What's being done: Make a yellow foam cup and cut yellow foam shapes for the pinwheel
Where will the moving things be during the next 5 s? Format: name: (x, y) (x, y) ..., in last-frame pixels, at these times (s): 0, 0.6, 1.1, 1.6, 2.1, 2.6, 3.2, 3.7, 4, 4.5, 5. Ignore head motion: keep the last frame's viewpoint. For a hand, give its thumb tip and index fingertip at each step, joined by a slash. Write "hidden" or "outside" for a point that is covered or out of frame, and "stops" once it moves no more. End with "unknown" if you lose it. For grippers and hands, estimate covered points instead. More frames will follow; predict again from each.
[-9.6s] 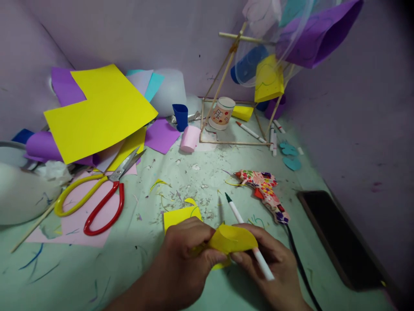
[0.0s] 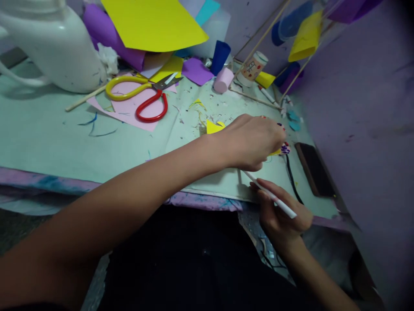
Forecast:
yellow foam cup: (277, 150) (279, 120) (215, 82) (251, 104) (259, 103) (241, 77) (251, 106) (246, 117) (254, 104) (246, 119) (242, 122)
white marker with green tip: (268, 194) (330, 185) (282, 132) (272, 136) (274, 124) (253, 101) (301, 74) stops
left hand: (255, 153)/(267, 154) (271, 135)/(254, 141) (214, 90)/(206, 96) (245, 108)/(250, 109) (245, 116)/(269, 102) (244, 68)/(233, 71) (247, 108)/(236, 113) (243, 128)/(247, 109) (233, 122)/(241, 105) (247, 133)/(246, 123) (235, 139)/(247, 122)
right hand: (259, 192)/(258, 182) (333, 182)/(331, 170) (271, 150)/(278, 123) (258, 161)/(264, 129) (264, 150)/(260, 121) (249, 133)/(238, 118) (263, 101)/(255, 94) (246, 117)/(244, 101) (275, 108)/(283, 86) (266, 124)/(256, 121) (265, 129)/(254, 117)

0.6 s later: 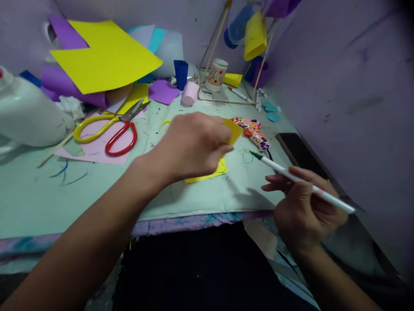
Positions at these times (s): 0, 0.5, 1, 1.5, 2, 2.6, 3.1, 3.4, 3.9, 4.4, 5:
yellow foam cup: (232, 131) (166, 109) (201, 123) (209, 119) (187, 99) (210, 119) (207, 131) (208, 119) (204, 135) (202, 138) (202, 145)
white marker with green tip: (301, 182) (246, 136) (239, 142) (238, 129) (217, 110) (242, 82) stops
left hand: (228, 147)/(216, 155) (168, 115)/(161, 123) (197, 127)/(199, 129) (198, 136)/(215, 118) (183, 94)/(178, 96) (204, 124)/(200, 128) (205, 144)/(206, 123) (196, 139)/(201, 120) (209, 148)/(209, 137) (202, 155)/(210, 135) (205, 152)/(210, 136)
right hand: (298, 181)/(294, 170) (242, 156)/(238, 129) (235, 168)/(230, 137) (239, 154)/(226, 128) (223, 140)/(209, 127) (215, 114)/(210, 108) (204, 134)/(203, 116) (223, 122)/(226, 99) (222, 136)/(213, 135) (227, 139)/(213, 130) (216, 152)/(208, 149)

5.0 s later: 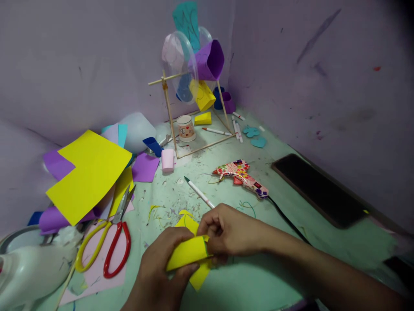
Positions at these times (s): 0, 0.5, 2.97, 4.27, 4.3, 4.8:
yellow foam cup: (188, 252) (187, 250) (216, 260) (225, 257) (225, 258) (210, 265)
left hand: (194, 259)/(193, 236) (194, 259)/(196, 234) (212, 272)/(223, 242) (197, 276)/(203, 238) (197, 276)/(204, 238) (195, 269)/(203, 239)
right hand: (207, 251)/(197, 251) (205, 240)/(194, 246) (223, 264)/(190, 273) (232, 265)/(211, 249) (231, 264)/(212, 250) (211, 283)/(202, 252)

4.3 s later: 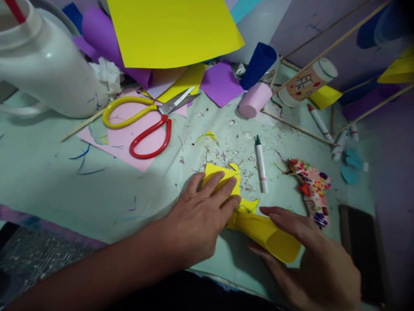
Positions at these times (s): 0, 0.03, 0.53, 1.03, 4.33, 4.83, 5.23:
yellow foam cup: (268, 236) (267, 236) (255, 238) (247, 237) (197, 108) (188, 118) (184, 113)
left hand: (214, 219)/(240, 199) (214, 219)/(240, 199) (217, 214)/(240, 200) (249, 259)/(264, 251) (201, 120)/(240, 90) (178, 93)/(199, 90) (231, 174)/(246, 177)
right hand: (261, 243)/(264, 221) (261, 241)/(262, 221) (268, 254)/(262, 218) (276, 262)/(268, 215) unknown

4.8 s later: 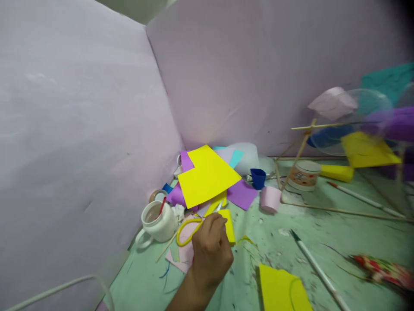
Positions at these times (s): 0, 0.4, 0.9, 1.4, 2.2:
pink foam cup: (270, 200) (270, 200) (270, 200) (268, 190) outside
left hand: (217, 227)/(227, 222) (278, 288)/(292, 290) outside/(288, 301) outside/(285, 297) outside

